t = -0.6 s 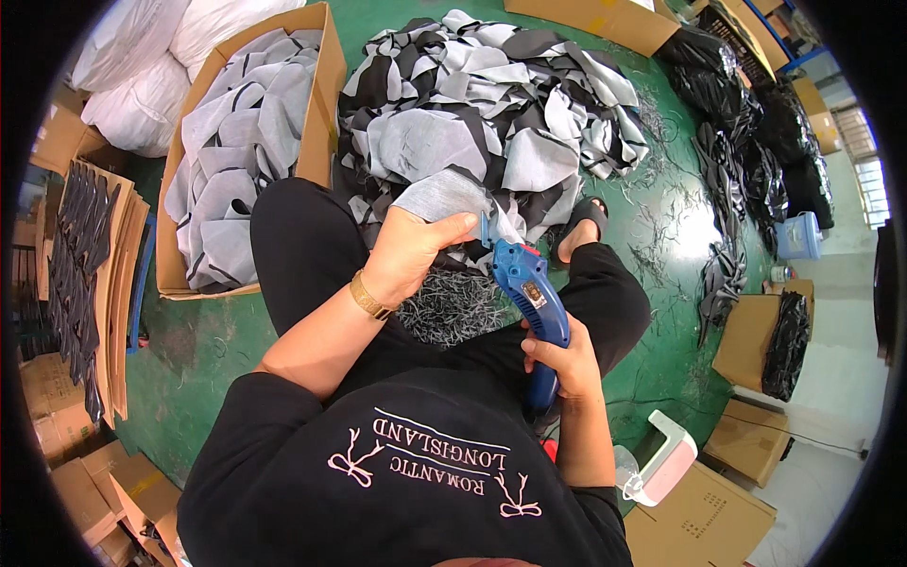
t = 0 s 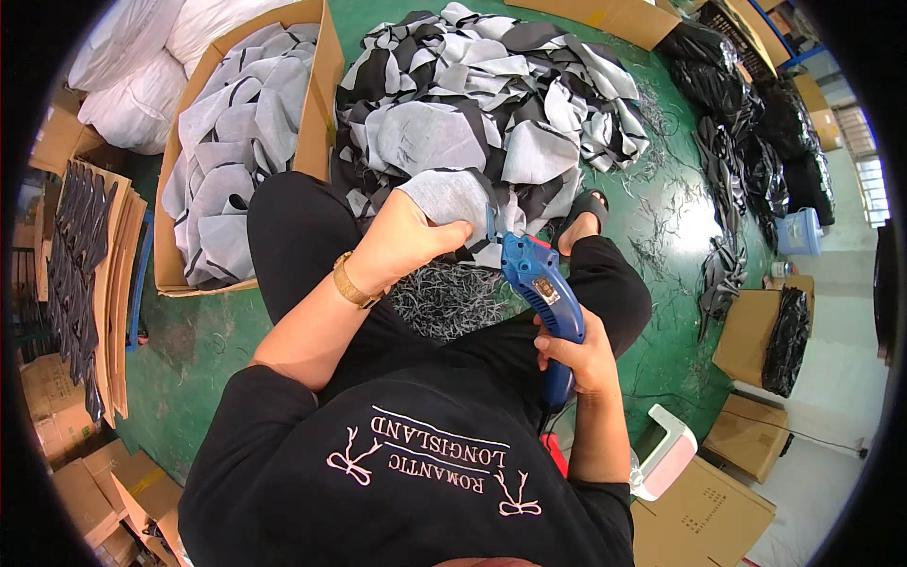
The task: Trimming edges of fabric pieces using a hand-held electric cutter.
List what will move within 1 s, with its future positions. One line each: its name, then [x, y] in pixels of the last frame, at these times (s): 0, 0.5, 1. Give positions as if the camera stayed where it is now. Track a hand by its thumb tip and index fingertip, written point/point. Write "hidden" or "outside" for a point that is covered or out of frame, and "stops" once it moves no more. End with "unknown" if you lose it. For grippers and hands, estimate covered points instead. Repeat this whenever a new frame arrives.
blue hand-held electric cutter: [547, 295] [557, 265] [519, 217]
gray fabric piece with black backing: [453, 200] [462, 221] [469, 254]
left hand: [470, 226]/[479, 205] [457, 252]/[478, 230] [489, 231]/[499, 214]
right hand: [538, 342]/[540, 317] [543, 314]/[539, 290] [499, 269]/[516, 240]

